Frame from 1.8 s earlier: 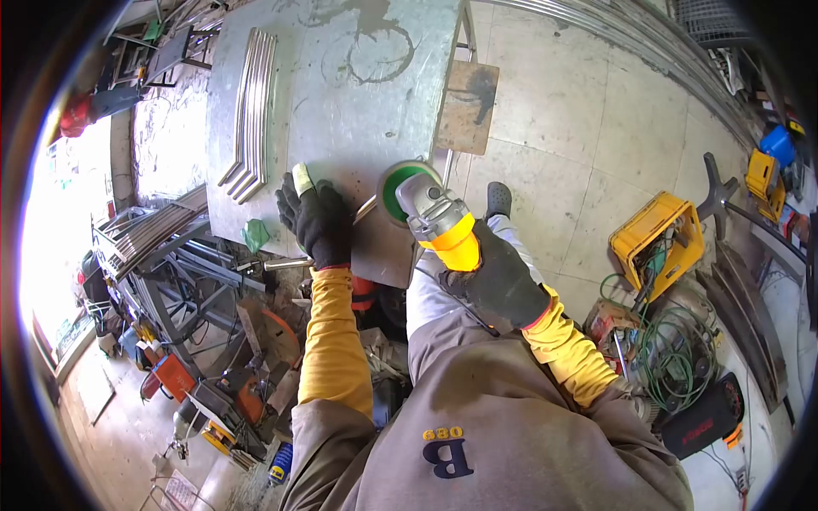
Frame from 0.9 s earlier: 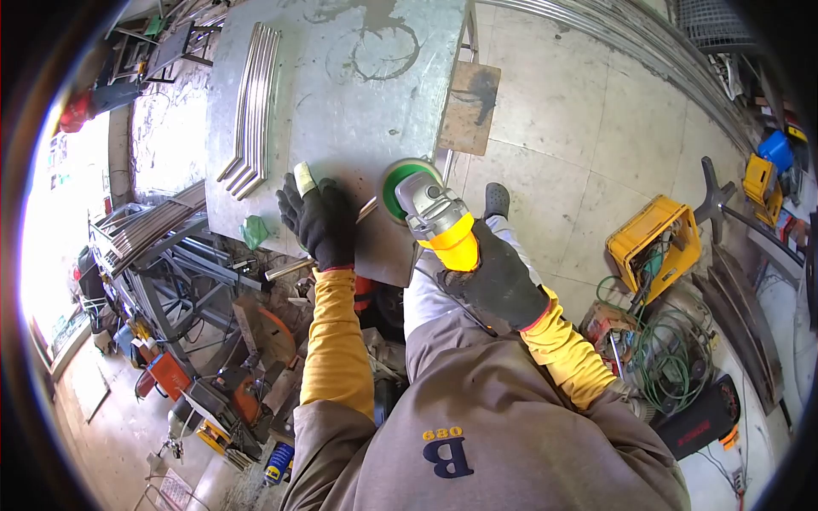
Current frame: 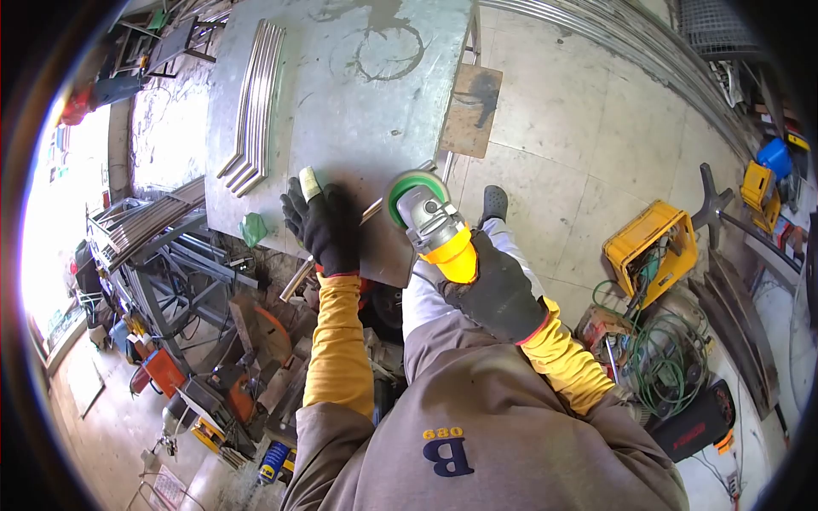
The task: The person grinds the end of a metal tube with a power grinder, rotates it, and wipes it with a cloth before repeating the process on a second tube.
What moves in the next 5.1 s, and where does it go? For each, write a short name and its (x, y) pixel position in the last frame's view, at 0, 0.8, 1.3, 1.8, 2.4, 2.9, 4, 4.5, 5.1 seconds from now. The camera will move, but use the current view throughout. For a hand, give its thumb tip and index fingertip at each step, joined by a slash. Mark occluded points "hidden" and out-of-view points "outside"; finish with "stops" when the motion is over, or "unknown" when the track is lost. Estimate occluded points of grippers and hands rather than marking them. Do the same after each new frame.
yellow angle grinder with green disc: (445, 243) (449, 237) (447, 248) (454, 244) (456, 254) (461, 260) (469, 274) (478, 270) (551, 246)
bent steel tube: (360, 220) (364, 221) (366, 226) (367, 229) (368, 233) (370, 235) (376, 247) (378, 247) (379, 238)
left hand: (331, 191)/(302, 172) (335, 197)/(307, 177) (341, 206)/(312, 185) (344, 213)/(316, 191) (351, 219)/(324, 202) (354, 229)/(330, 212) (373, 267)/(365, 249) (370, 267)/(368, 248) (370, 237)/(337, 221)
right hand: (440, 283)/(460, 241) (443, 276)/(466, 237) (441, 287)/(462, 248) (448, 283)/(470, 246) (452, 291)/(472, 256) (456, 294)/(475, 256) (464, 308)/(483, 271) (473, 303)/(493, 267) (542, 264)/(530, 250)

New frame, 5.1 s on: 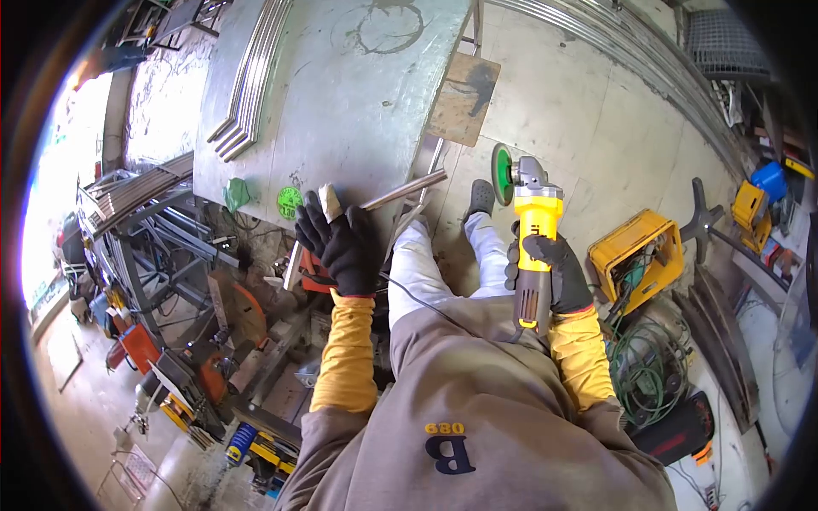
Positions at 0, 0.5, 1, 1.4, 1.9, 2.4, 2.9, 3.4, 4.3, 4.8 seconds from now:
yellow angle grinder with green disc: (536, 227) (529, 213) (516, 216) (510, 211) (505, 210) (500, 211) (499, 215) (499, 216) (500, 221) (500, 228)
bent steel tube: (360, 210) (349, 192) (341, 195) (351, 192) (349, 202) (350, 201) stops
left hand: (351, 208)/(320, 189) (342, 182)/(317, 164) (381, 141)/(349, 123) (382, 154)/(359, 121) (380, 165)/(365, 132) stops
right hand: (525, 243)/(514, 231) (531, 217)/(504, 209) (520, 221)/(499, 218) (511, 213)/(490, 217) (503, 214)/(488, 220) (498, 215)/(481, 217) (495, 222)/(481, 222) (494, 222)/(479, 225) (497, 225)/(482, 228) (506, 234)/(487, 237)

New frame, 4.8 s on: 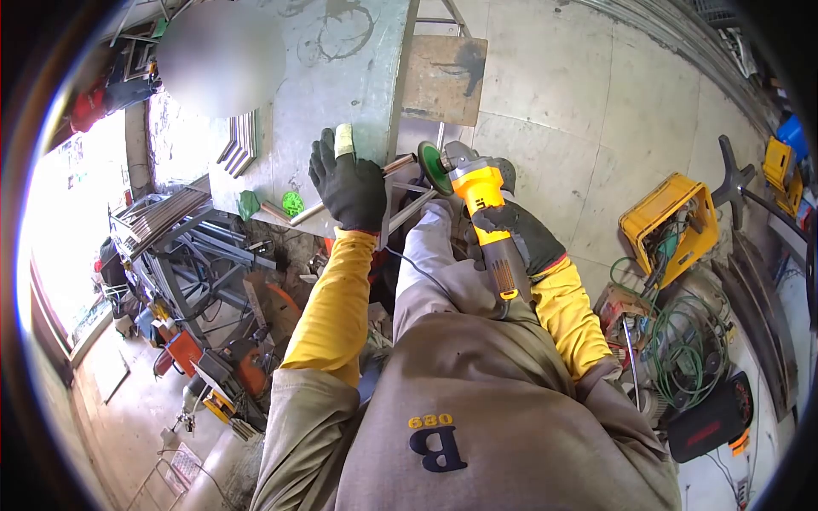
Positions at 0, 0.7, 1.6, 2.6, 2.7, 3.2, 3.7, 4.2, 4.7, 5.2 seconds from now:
yellow angle grinder with green disc: (483, 204) (482, 203) (481, 192) (491, 192) (490, 196) (487, 201) (485, 201) (483, 203) (483, 183) (477, 187)
bent steel tube: (340, 193) (338, 196) (337, 199) (338, 215) (338, 216) (336, 217) (335, 209) (337, 197) (336, 207) (337, 211)
left hand: (364, 160)/(341, 128) (361, 160)/(338, 129) (357, 159)/(334, 132) (377, 181)/(344, 160) (378, 184)/(346, 163) (378, 183)/(347, 162) (371, 167)/(341, 148) (364, 150)/(333, 131) (372, 164)/(343, 147) (374, 170)/(344, 152)
right hand: (486, 210)/(473, 215) (478, 214)/(469, 212) (482, 201)/(471, 205) (483, 213)/(487, 201) (481, 217)/(486, 204) (479, 225)/(483, 207) (474, 224)/(479, 207) (474, 230)/(478, 210) (468, 215)/(475, 189) (459, 218)/(471, 191)

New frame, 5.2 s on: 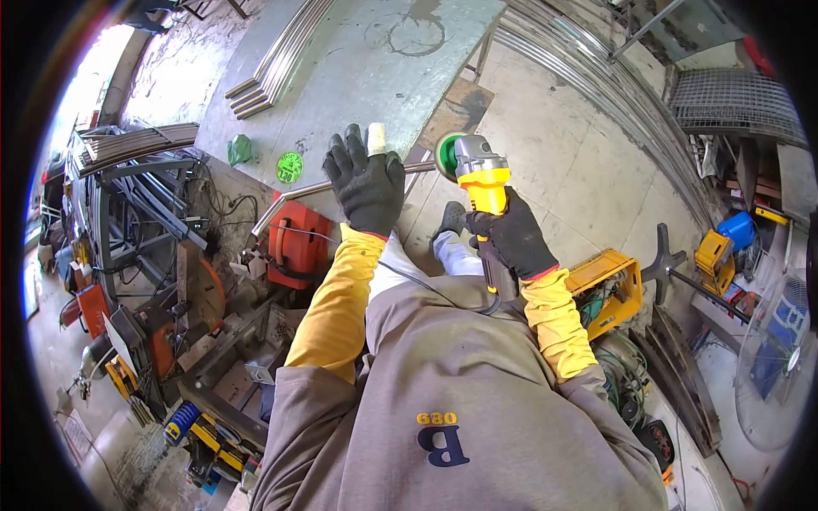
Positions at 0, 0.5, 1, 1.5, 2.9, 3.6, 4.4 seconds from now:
yellow angle grinder with green disc: (486, 197) (485, 197) (482, 198) (512, 200) (484, 212) (485, 219) (477, 220)
left hand: (393, 158)/(372, 132) (392, 152)/(369, 128) (389, 139)/(366, 120) (393, 160)/(374, 136) (390, 150)/(374, 124) (399, 192)/(379, 149) (399, 171)/(381, 129)
right hand: (466, 217)/(476, 200) (467, 218)/(475, 200) (468, 223)/(475, 204) (500, 214)/(500, 200) (470, 243)/(484, 215) (469, 251)/(485, 221) (468, 251)/(479, 220)

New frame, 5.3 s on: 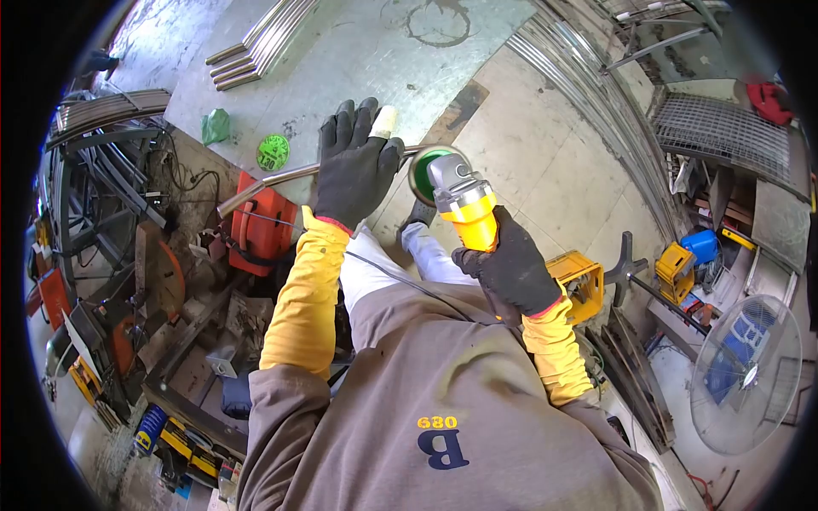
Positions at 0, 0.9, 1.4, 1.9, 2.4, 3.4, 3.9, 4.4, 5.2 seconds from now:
yellow angle grinder with green disc: (473, 222) (503, 227) (483, 235) (470, 235) (560, 219) (523, 219) (536, 227) stops
bent steel tube: (322, 167) (336, 166) (331, 175) (325, 171) (335, 173) (336, 172) (337, 181) (321, 228) (340, 94)
left hand: (393, 143)/(383, 111) (402, 168)/(398, 146) (370, 167)/(353, 134) (371, 154)/(353, 124) (271, 206)/(265, 183) (373, 181)/(400, 190) (390, 163)/(419, 175) (332, 236)/(359, 282) (374, 277)/(397, 268)
right hand: (460, 254)/(474, 219) (481, 256)/(497, 229) (467, 269)/(482, 233) (456, 269)/(476, 235) (542, 234)/(541, 219) (526, 204)/(513, 203) (538, 215)/(524, 215) (533, 205)/(519, 206) (538, 210)/(521, 214)

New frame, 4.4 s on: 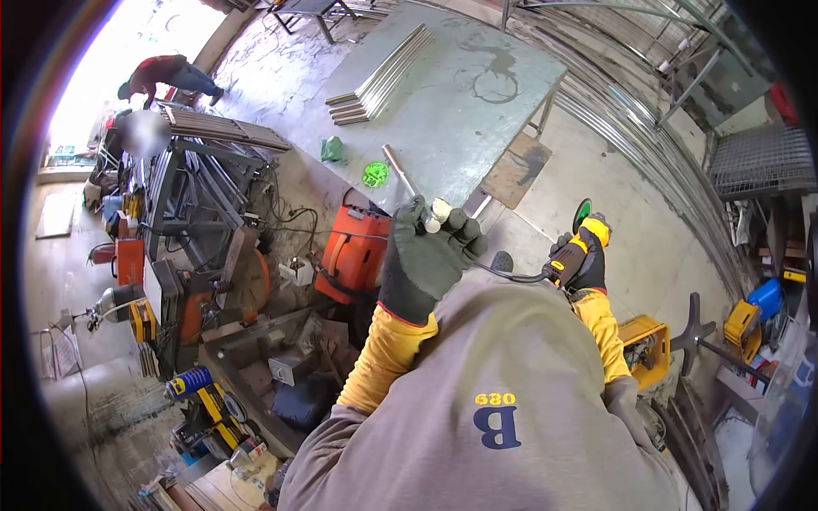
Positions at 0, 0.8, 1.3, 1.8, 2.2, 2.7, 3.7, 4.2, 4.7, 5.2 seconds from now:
yellow angle grinder with green disc: (583, 244) (586, 249) (586, 247) (589, 250) (588, 252) (588, 249) (582, 249) (581, 252) (579, 255) (570, 291)
bent steel tube: (409, 189) (426, 118) (401, 122) (433, 190) (432, 190) (428, 191) (421, 203) stops
left hand: (415, 199)/(429, 229) (441, 247)/(460, 243) (400, 212)/(406, 206) (366, 191)/(369, 189) (365, 192)/(371, 176) (379, 200)/(387, 177) (436, 207)/(441, 195) (442, 202)/(439, 182) (382, 178)/(354, 159) (349, 149)/(326, 139)
right hand: (582, 229)/(571, 233) (587, 235)/(574, 241) (586, 235)/(574, 239) (587, 236)/(578, 239) (587, 238)/(579, 240) (586, 235)/(574, 242) (583, 237)/(572, 241) (584, 238)/(571, 243) (583, 243)/(567, 247) (572, 277)/(566, 279)

